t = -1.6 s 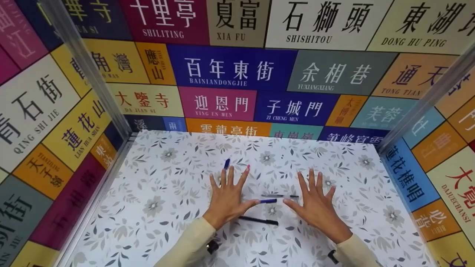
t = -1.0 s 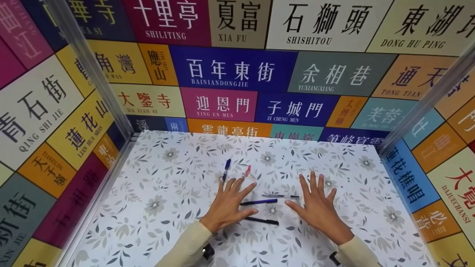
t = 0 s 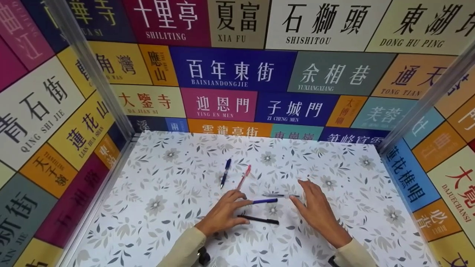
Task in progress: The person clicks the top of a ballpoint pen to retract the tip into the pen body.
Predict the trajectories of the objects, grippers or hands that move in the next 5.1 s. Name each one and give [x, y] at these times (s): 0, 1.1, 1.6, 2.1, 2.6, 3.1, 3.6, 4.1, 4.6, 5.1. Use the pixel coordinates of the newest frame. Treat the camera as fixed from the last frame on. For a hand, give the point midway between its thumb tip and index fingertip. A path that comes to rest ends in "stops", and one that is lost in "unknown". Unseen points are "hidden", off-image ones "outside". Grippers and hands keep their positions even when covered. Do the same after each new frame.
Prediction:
left hand: [255, 208] [252, 207] [252, 210] [252, 213] [252, 214] [251, 215] [251, 216] [251, 216] [250, 215] [256, 219]
right hand: [299, 185] [294, 193] [290, 198] [287, 204] [284, 209] [281, 217] [280, 219] [280, 218] [280, 216] [283, 208]

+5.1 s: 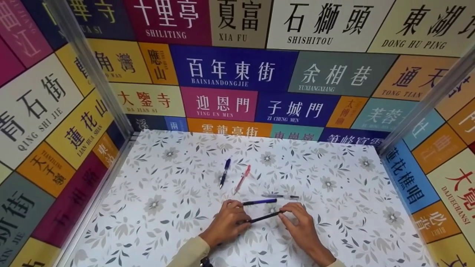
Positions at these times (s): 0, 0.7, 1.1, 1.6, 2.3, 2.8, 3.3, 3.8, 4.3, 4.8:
black pen: [265, 217] [268, 217] [269, 218] [272, 218] [273, 221] stops
left hand: [256, 219] [261, 223] [263, 225] [270, 228] [275, 231] [276, 231] [278, 231] stops

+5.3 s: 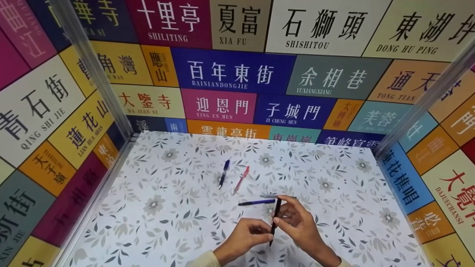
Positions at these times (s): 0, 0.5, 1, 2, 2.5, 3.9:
black pen: [275, 221] [275, 221] [274, 221] [275, 216] [275, 217] [259, 221]
left hand: [278, 230] [278, 230] [277, 229] [269, 225] [266, 223] [248, 223]
right hand: [281, 204] [281, 205] [281, 204] [284, 205] [287, 206] [278, 213]

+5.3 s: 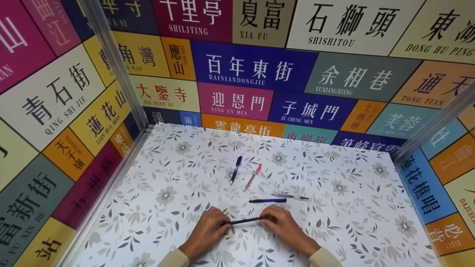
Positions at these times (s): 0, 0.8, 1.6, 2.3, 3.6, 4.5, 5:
black pen: [245, 220] [242, 213] [241, 214] [246, 212] [258, 211] stops
left hand: [235, 221] [224, 219] [221, 218] [231, 212] [246, 207] [258, 201] [260, 199]
right hand: [265, 216] [253, 215] [253, 214] [274, 209] [291, 206] [293, 201] [292, 199]

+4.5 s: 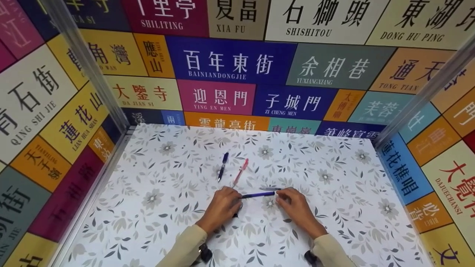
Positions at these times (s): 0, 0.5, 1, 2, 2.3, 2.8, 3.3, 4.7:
blue-purple pen with dark grip: [257, 194] [257, 194] [258, 194] [259, 196] [261, 195] [265, 197] [267, 198] [277, 205]
left hand: [246, 197] [248, 194] [249, 193] [248, 193] [250, 194] [253, 197] [255, 199] [265, 207]
right hand: [281, 193] [280, 191] [278, 191] [278, 192] [280, 191] [286, 192] [287, 195] [300, 200]

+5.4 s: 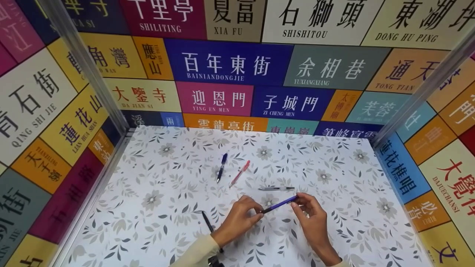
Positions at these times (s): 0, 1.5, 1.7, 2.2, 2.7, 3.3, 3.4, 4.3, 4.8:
left hand: [268, 210] [279, 219] [281, 220] [282, 222] stops
right hand: [298, 195] [289, 193] [289, 193] [285, 194] stops

